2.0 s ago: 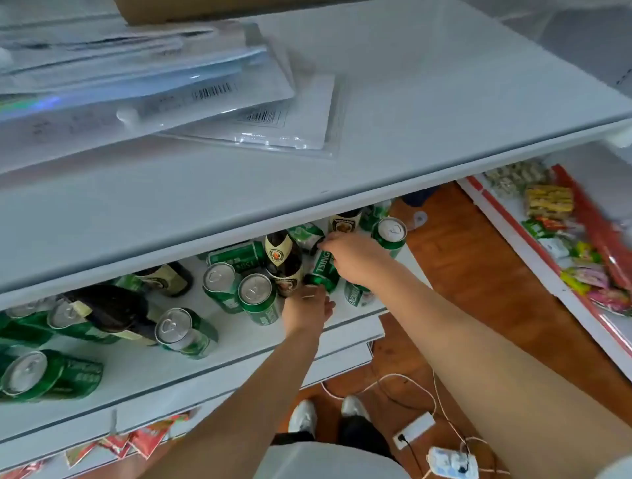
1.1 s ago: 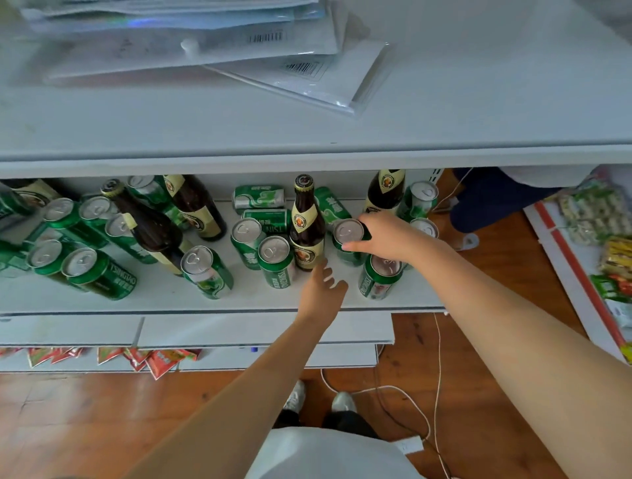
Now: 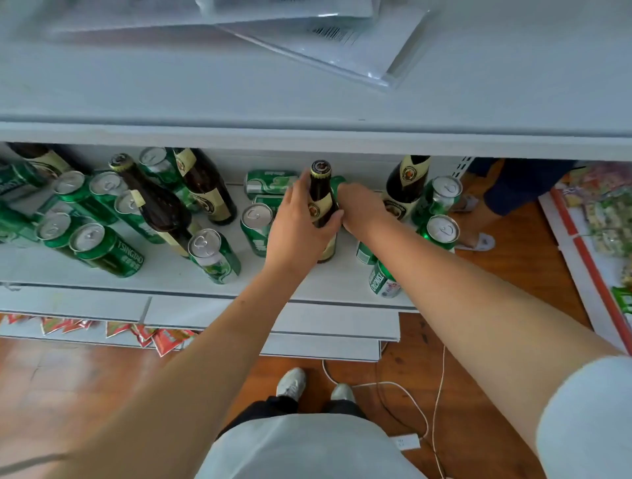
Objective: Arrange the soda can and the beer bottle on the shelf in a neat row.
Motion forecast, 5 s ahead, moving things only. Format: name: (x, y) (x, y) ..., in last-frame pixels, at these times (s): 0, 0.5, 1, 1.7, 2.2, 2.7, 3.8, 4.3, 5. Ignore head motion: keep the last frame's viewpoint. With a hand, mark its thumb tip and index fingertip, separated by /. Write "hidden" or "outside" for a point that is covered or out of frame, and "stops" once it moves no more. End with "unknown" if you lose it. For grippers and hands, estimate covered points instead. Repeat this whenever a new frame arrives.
brown beer bottle: (321, 209) (318, 206) (318, 204) (348, 201) (352, 185) stops
green beer can: (269, 202) (269, 202) (269, 202) (269, 202) (269, 202) (270, 201) (279, 195) stops
light green soda can: (271, 183) (271, 183) (271, 183) (271, 183) (271, 183) (271, 183) (271, 176) (278, 169) (268, 173)
left hand: (340, 212)/(315, 184) (331, 198)/(315, 180) (331, 195)/(318, 177) (291, 188)/(288, 166) (258, 183)/(255, 196) (262, 190)/(262, 192) (244, 193)/(245, 189) (257, 174)/(260, 181) (195, 194)/(211, 184)
right hand: (351, 204)/(346, 203) (342, 212)/(348, 201) (354, 179)/(351, 182) (350, 167)/(357, 167) (309, 205)/(297, 216) (307, 201)/(298, 201) (300, 174)/(292, 177) (283, 134)/(280, 169) (261, 146)/(243, 161)

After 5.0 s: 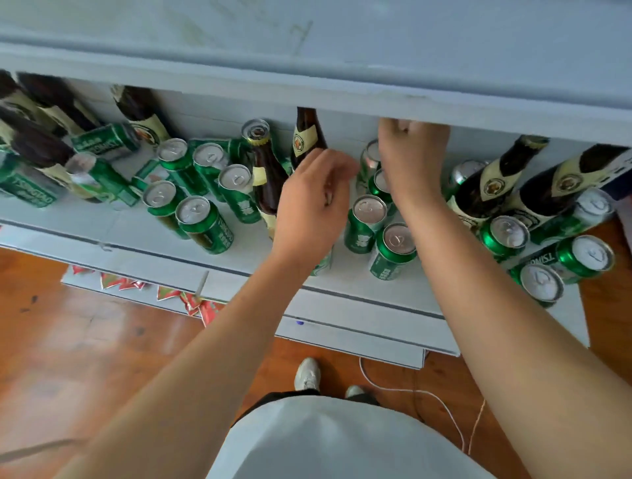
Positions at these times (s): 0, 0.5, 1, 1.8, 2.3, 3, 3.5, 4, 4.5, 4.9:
brown beer bottle: (267, 183) (267, 184) (270, 182) (466, 248) (456, 219) (410, 205) stops
light green soda can: (322, 263) (322, 263) (322, 263) (327, 229) (334, 230) (331, 223) stops
green beer can: (166, 205) (166, 205) (166, 205) (166, 205) (166, 205) (166, 205) (166, 205) (166, 205) (158, 205) (176, 187)
light green soda can: hidden hidden hidden (272, 170) (272, 170) (272, 170) (292, 158) (275, 189) (288, 183) (288, 183)
left hand: (333, 179)/(351, 170) (277, 224)/(256, 190) (222, 193)/(240, 178) (341, 249)/(325, 216) (340, 255)/(328, 208) (204, 180)/(220, 174) (239, 206)/(238, 173) (232, 201)/(232, 170) (174, 204)/(161, 190) (192, 188)/(178, 176)
right hand: (405, 132)/(384, 148) (240, 178)/(261, 165) (249, 151)/(270, 154) (471, 223)/(491, 230) (449, 196)/(475, 200) (273, 188)/(263, 182) (285, 194)/(277, 173) (265, 183)/(285, 163) (212, 194)/(227, 158) (227, 185)/(236, 159)

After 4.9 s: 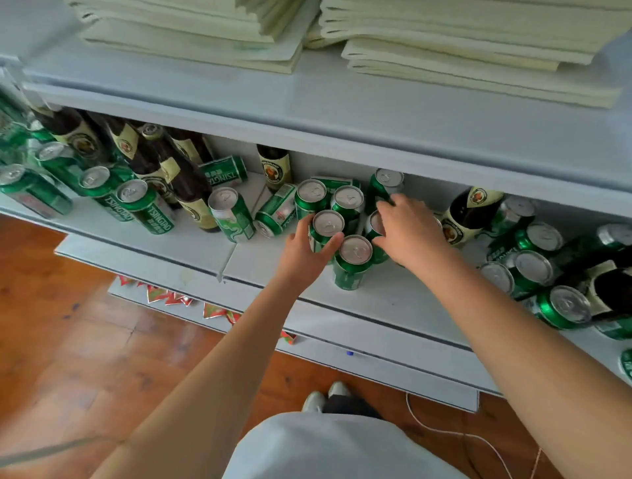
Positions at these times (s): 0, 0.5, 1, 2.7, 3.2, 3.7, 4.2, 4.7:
green beer can: (278, 209) (269, 219) (262, 207) (250, 231) stops
light green soda can: (231, 213) (231, 213) (231, 213) (231, 213) (231, 213) (231, 213) (231, 213) (217, 204)
green beer can: (338, 185) (338, 185) (338, 185) (323, 175) (309, 171) (306, 169) (306, 169) hidden
brown beer bottle: (183, 180) (183, 180) (183, 180) (183, 180) (183, 180) (183, 180) (193, 163) (260, 171)
left hand: (344, 234)/(313, 216) (225, 248)/(217, 239) (227, 254)/(222, 239) (294, 177)/(299, 186) (284, 180)/(289, 186) (160, 212)/(158, 189) (207, 212)/(185, 189) (241, 214)/(226, 189)
right hand: (374, 232)/(383, 206) (277, 245)/(260, 207) (262, 223)/(265, 193) (340, 160)/(341, 165) (317, 163)/(301, 160) (194, 178)/(197, 146) (176, 152)/(192, 142) (245, 157)/(261, 143)

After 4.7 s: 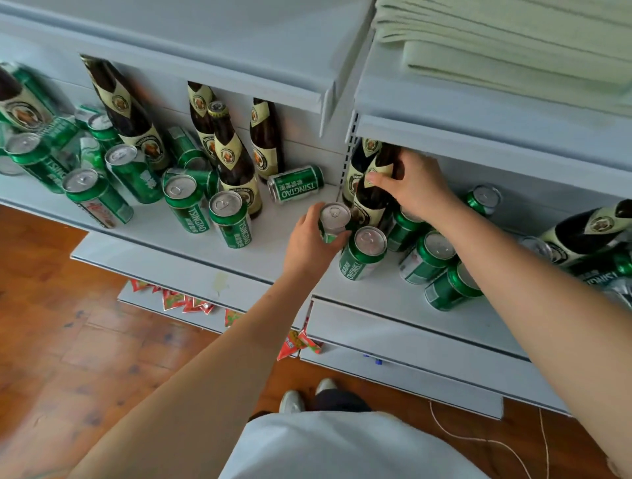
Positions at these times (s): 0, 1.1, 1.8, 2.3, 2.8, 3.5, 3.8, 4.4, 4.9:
light green soda can: (335, 223) (358, 227) stops
brown beer bottle: (375, 190) (388, 180) stops
green beer can: (295, 184) (301, 190) (301, 196) (307, 178) stops
green beer can: (230, 218) (230, 218) (230, 218) (228, 218) (284, 223) (307, 204) (316, 197) stops
green beer can: (187, 203) (187, 203) (187, 203) (187, 195) (240, 233) (279, 209) stops
green beer can: (195, 179) (195, 179) (195, 179) (195, 179) (195, 179) (195, 179) (195, 179) (178, 183) (161, 183)
left hand: (348, 232)/(329, 205) (293, 224)/(276, 185) (279, 242)/(291, 229) (205, 205)/(175, 168) (254, 247)/(240, 212) (234, 231)/(237, 207) (167, 227)/(150, 202) (167, 208)/(170, 195) (165, 215)/(176, 191)
right hand: (367, 175)/(377, 160) (311, 185)/(326, 181) (293, 190)/(295, 183) (207, 222)/(233, 196) (274, 224)/(299, 204) (287, 168)/(286, 141) (195, 201)/(208, 173) (185, 195)/(193, 176) (166, 193)/(164, 171)

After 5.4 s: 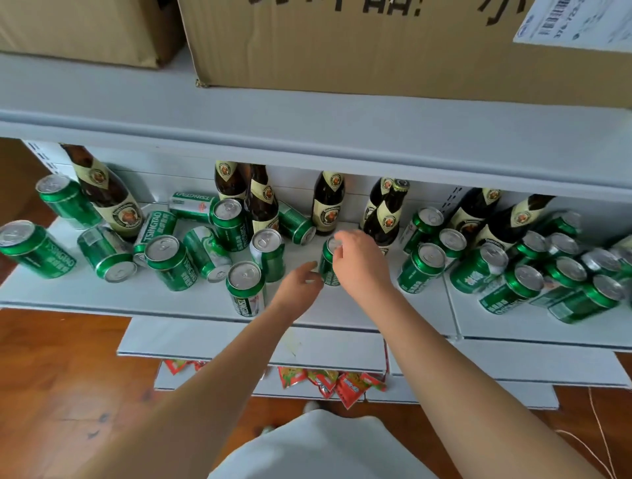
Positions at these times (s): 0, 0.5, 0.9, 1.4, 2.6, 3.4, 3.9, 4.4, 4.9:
green beer can: (333, 261) (320, 260) stops
green beer can: (246, 288) (248, 294) (250, 299) (252, 306) hidden (286, 267) stops
green beer can: (171, 262) (171, 262) (171, 262) (171, 262) (171, 262) (163, 260) (185, 264) (179, 264) (179, 264)
light green soda can: (207, 252) (207, 252) (207, 252) (207, 252) (207, 252) (206, 254) (231, 250) (237, 241) (237, 241)
left hand: (318, 283)/(321, 266) (267, 249)/(256, 233) (273, 255)/(258, 230) (277, 273)/(256, 226) (263, 276)/(256, 259) (182, 265)/(159, 241) (201, 281)/(189, 247) (126, 274)/(110, 245) (105, 288)/(107, 239)
right hand: (344, 244)/(337, 239) (302, 234)/(305, 222) (308, 231)/(305, 223) (296, 246)/(304, 216) (314, 242)/(308, 212) (190, 279)/(219, 257) (230, 257)/(235, 236) (165, 230)/(157, 208) (134, 264)/(145, 221)

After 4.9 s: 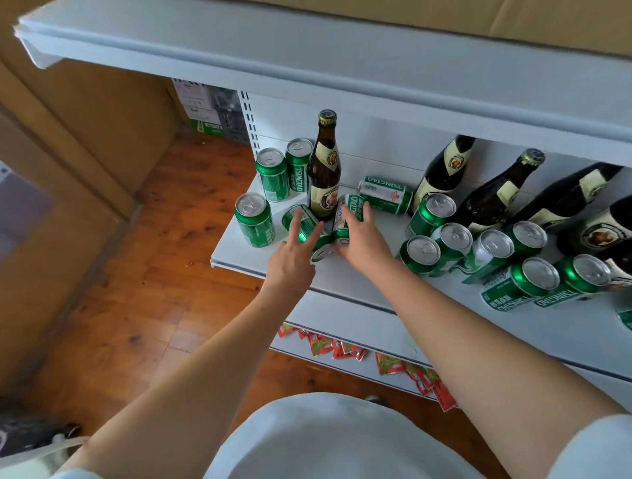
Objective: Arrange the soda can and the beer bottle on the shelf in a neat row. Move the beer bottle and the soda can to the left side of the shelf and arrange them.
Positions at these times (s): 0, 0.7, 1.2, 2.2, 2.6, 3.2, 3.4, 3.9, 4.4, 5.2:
green beer can: (306, 232) (306, 232) (326, 233) (354, 229) (354, 229) (356, 229) (361, 224) stops
green beer can: (348, 217) (354, 222) (375, 219) (400, 224) stops
green beer can: (385, 195) (385, 195) (385, 195) (370, 194) (369, 182) (383, 190) (386, 187) stops
green beer can: (255, 219) (255, 219) (255, 219) (255, 219) (255, 219) (255, 219) (255, 219) (254, 216) (300, 220) (321, 228)
left hand: (310, 266)/(320, 219) (305, 259)/(319, 227) (337, 247)/(316, 216) (339, 213)/(349, 197) (347, 206)/(358, 194) (367, 216)/(343, 219) (373, 210)/(349, 219) (271, 206)/(220, 186) (315, 222)/(289, 200) (302, 278)/(281, 253)
right hand: (333, 246)/(344, 205) (354, 252)/(350, 211) (366, 223)/(382, 197) (378, 219)/(392, 193) (367, 199)/(381, 171) (377, 196)/(383, 165) (386, 175)/(394, 159) (399, 254)/(425, 229) (407, 264)/(429, 233) (372, 254)/(405, 222)

